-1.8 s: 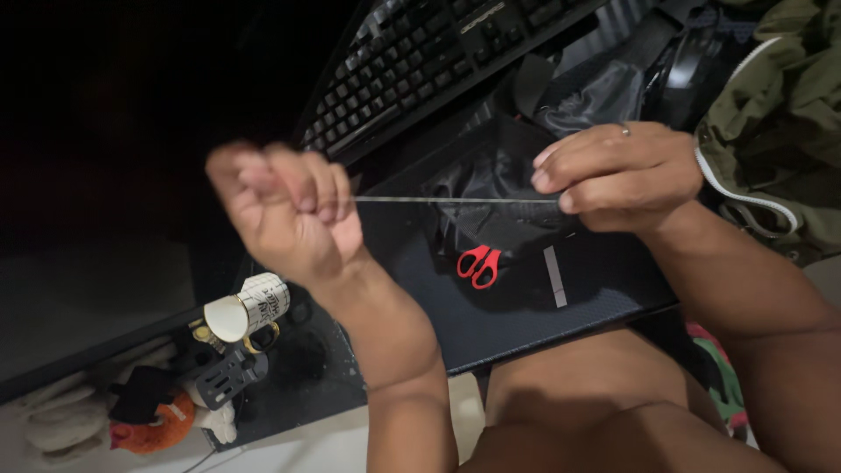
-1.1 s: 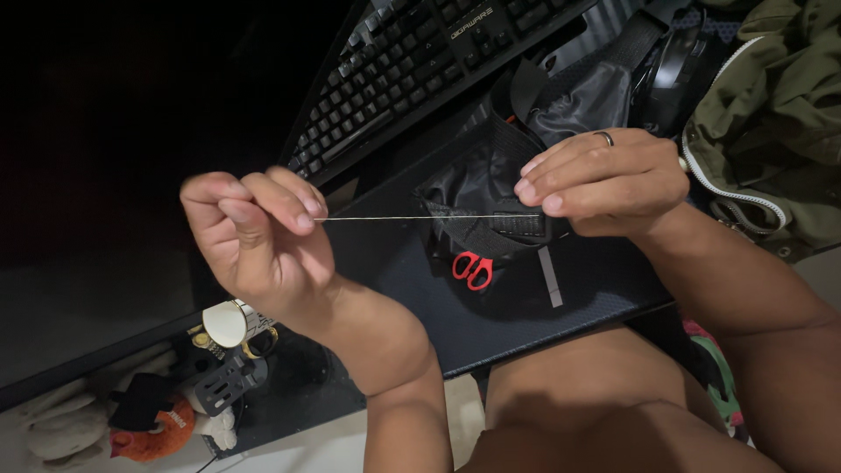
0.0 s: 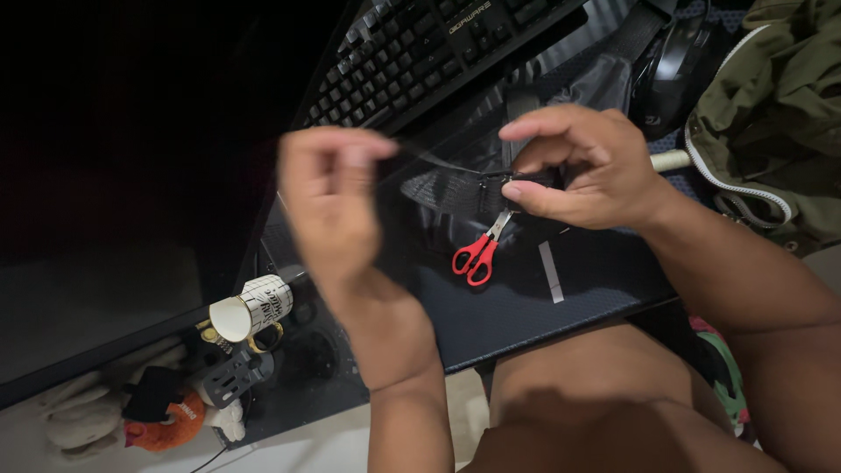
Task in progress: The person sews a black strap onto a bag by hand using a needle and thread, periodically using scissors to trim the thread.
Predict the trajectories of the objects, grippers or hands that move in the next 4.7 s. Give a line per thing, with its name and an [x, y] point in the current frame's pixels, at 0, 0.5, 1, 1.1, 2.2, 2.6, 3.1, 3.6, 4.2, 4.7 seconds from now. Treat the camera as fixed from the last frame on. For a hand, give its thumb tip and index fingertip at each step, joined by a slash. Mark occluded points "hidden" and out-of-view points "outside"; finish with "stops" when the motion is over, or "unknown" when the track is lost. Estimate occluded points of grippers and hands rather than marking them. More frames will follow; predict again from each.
black bag with webbing strap: [513, 164] [529, 164] [528, 140] [527, 137] [526, 134] [515, 150] [508, 142] [513, 140] [517, 135] [527, 117]
sewing needle with pale thread: [414, 152] [491, 155] [492, 154] [488, 158] [506, 130] [374, 177] [343, 199] [355, 228] [451, 196] [515, 149]
left hand: [362, 143]/[363, 149] [483, 144]/[469, 140] [482, 153]/[470, 146] [478, 158]/[464, 152] [492, 140]/[481, 136] [278, 200]/[277, 195] [240, 247]/[223, 235] [257, 269]/[239, 256] [427, 237]/[420, 228] [504, 165]/[506, 154]
right hand: [514, 188]/[513, 133] [536, 205]/[527, 140] [523, 212]/[513, 156] [522, 215]/[514, 154] [528, 166]/[541, 136] [540, 127]/[546, 113] [532, 151]/[525, 136] [532, 136]/[530, 129] [541, 129]/[540, 127] [541, 145]/[535, 137]

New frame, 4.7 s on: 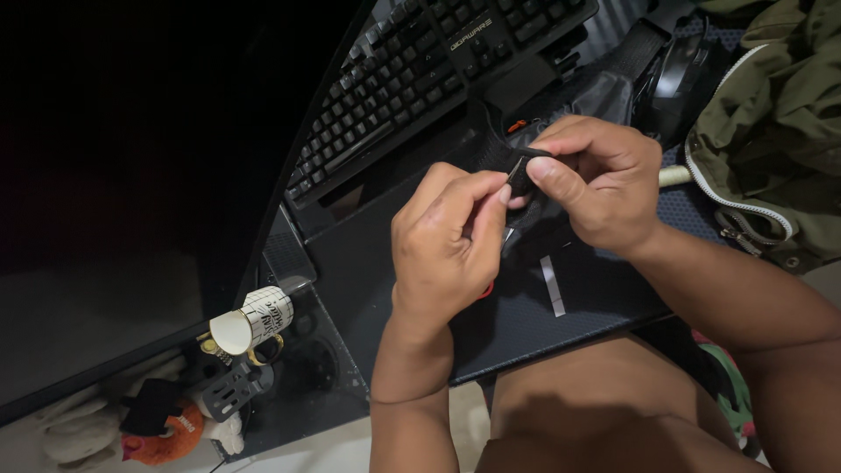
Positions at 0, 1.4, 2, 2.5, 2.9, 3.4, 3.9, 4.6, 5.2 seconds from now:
black bag with webbing strap: [526, 138] [530, 142] [529, 143] [527, 144] [543, 137] [567, 123] [577, 121] [562, 126] [555, 128]
sewing needle with pale thread: [514, 171] [518, 171] [518, 169] [515, 171] [521, 172] [516, 188] [524, 192] [534, 182] [523, 186]
left hand: [503, 186]/[504, 176] [508, 182]/[507, 179] [505, 171]/[501, 174] [498, 169]/[496, 174] [512, 180]/[508, 178] [508, 193]/[507, 193] [517, 198]/[515, 199] stops
right hand: [539, 166]/[533, 157] [538, 174]/[538, 165] [543, 170]/[537, 161] [542, 171]/[539, 163] [532, 172]/[547, 157] [543, 164]/[542, 164] [544, 185]/[556, 176] [544, 182]/[556, 165] [535, 183]/[553, 167]

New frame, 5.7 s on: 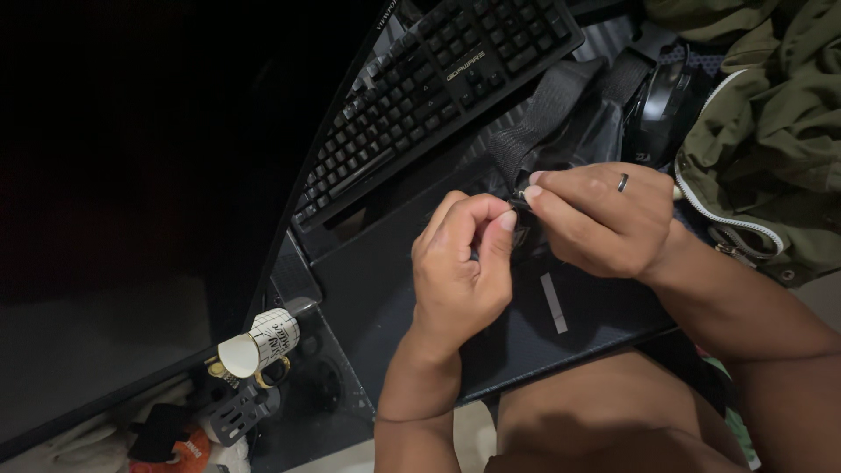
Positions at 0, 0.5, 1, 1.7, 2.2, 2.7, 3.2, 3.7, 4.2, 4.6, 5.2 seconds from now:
black bag with webbing strap: [559, 145] [557, 147] [550, 153] [527, 170] [521, 163] [517, 171] [512, 179] [526, 173] [531, 179] [536, 174] [543, 174]
sewing needle with pale thread: [514, 205] [518, 208] [511, 214] [470, 179] [463, 159] [442, 148] [410, 167] [380, 173] [372, 207] [365, 246] [496, 260]
left hand: [509, 212]/[508, 211] [515, 210]/[511, 207] [501, 212]/[497, 209] [441, 132]/[451, 137] [404, 120]/[419, 112] [364, 119]/[380, 116] [308, 127]/[327, 125] [269, 147]/[289, 148] [258, 161]/[278, 173] [215, 244]/[230, 232] [484, 271]/[482, 259]
right hand: [545, 187]/[534, 186] [541, 185]/[538, 187] [537, 191]/[527, 192] [499, 210]/[491, 201] [501, 212]/[493, 203] [500, 226]/[498, 212] [501, 251]/[499, 238] [514, 234]/[507, 213] [509, 269]/[502, 258] [531, 219]/[527, 224] [534, 240]/[543, 240]

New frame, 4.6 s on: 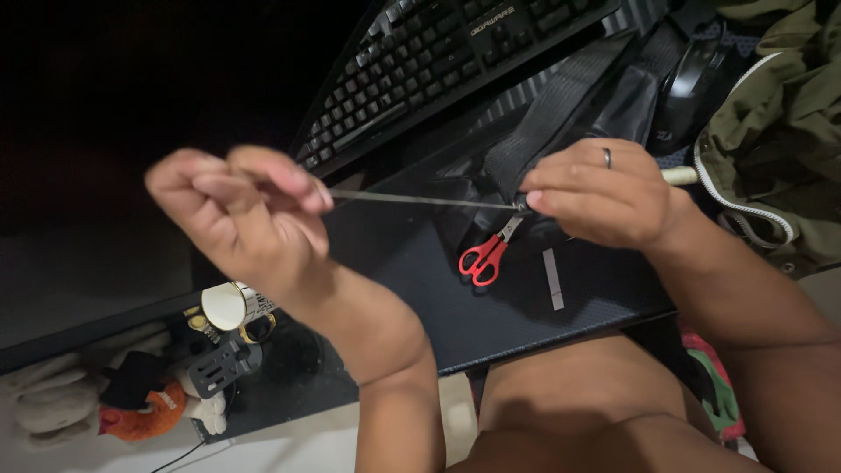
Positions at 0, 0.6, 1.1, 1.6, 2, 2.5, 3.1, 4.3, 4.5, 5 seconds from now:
black bag with webbing strap: [555, 138] [564, 137] [564, 134] [562, 133] [565, 133] [570, 127] [583, 118] [580, 118] [577, 120] [571, 119]
sewing needle with pale thread: [368, 196] [506, 220] [514, 216] [513, 212] [515, 211] [524, 207] [538, 190] [540, 189] [541, 181] [533, 179]
left hand: [206, 173]/[223, 164] [491, 232]/[492, 218] [503, 230]/[502, 219] [497, 230]/[501, 215] [502, 221]/[501, 210] [506, 216]/[507, 213] [525, 201]/[523, 200] [535, 193]/[522, 202] [535, 196]/[529, 193] [524, 186]/[518, 189]
right hand: [542, 186]/[539, 190] [544, 207]/[554, 208] [545, 201]/[556, 204] [540, 199]/[554, 204] [547, 199]/[558, 200] [555, 184]/[561, 186] [566, 163]/[564, 176] [561, 179]/[561, 178] [564, 168]/[561, 173] [560, 168]/[552, 173]

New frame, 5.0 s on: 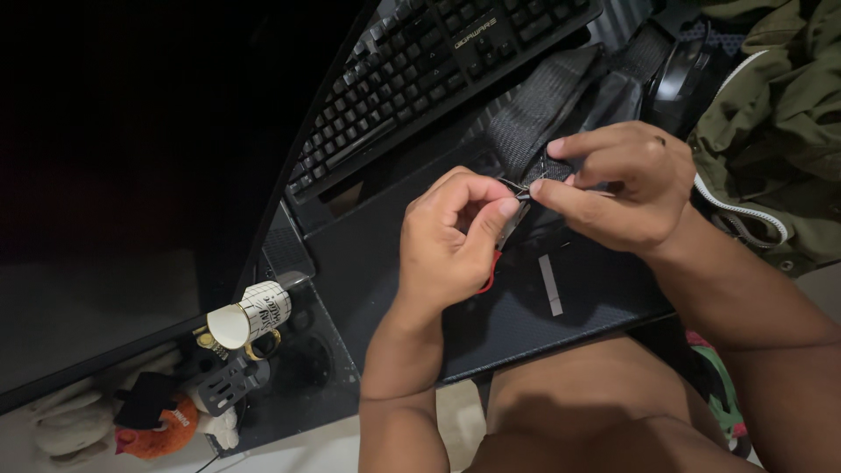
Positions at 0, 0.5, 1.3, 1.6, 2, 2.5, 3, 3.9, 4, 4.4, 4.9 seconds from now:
black bag with webbing strap: [552, 134] [552, 129] [526, 146] [518, 146] [519, 147] [521, 149] [524, 145] [528, 140] stops
sewing needle with pale thread: [519, 193] [514, 183] [478, 203] [472, 191] [447, 194] [447, 190] [440, 186] [485, 179] [492, 184] [505, 179] [502, 178]
left hand: [511, 201]/[505, 204] [507, 190]/[508, 173] [437, 155]/[450, 165] [413, 160]/[419, 158] [381, 180]/[379, 177] [369, 177]/[367, 173] [352, 175]/[353, 169] [466, 196]/[464, 184] [479, 204]/[478, 190] [496, 190]/[480, 187] [490, 190]/[470, 184]
right hand: [545, 181]/[536, 187] [526, 184]/[514, 190] [516, 206]/[511, 205] [511, 186]/[521, 194] [505, 178]/[508, 183] [512, 185]/[520, 193] [517, 183]/[522, 193] [536, 162]/[536, 173] [531, 165]/[539, 170] [502, 167]/[527, 156] [506, 164]/[532, 153]

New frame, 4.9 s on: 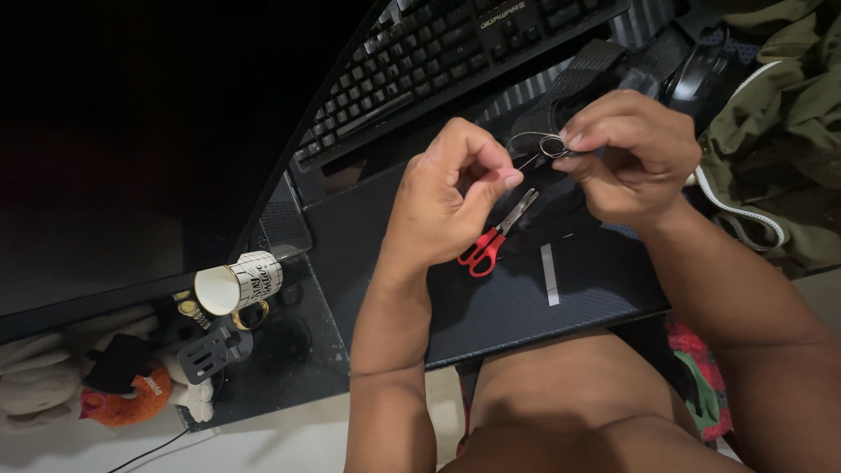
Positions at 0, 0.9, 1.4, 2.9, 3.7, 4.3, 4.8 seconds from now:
black bag with webbing strap: [565, 118] [577, 113] [578, 115] [564, 128] [568, 134] [578, 131] [601, 127]
sewing needle with pale thread: [530, 160] [542, 158] [543, 156] [476, 168] [441, 181] [455, 193] [551, 173]
left hand: [515, 172]/[496, 163] [524, 160]/[528, 164] [522, 156]/[529, 152] [385, 144]/[393, 141] [327, 155]/[340, 150] [364, 163]/[369, 159] [552, 198]/[524, 167]
right hand: [535, 146]/[566, 136] [535, 166]/[561, 154] [539, 164]/[562, 153] [544, 166]/[564, 166] [545, 172]/[556, 182] [554, 167]/[558, 176] [576, 163]/[578, 164]

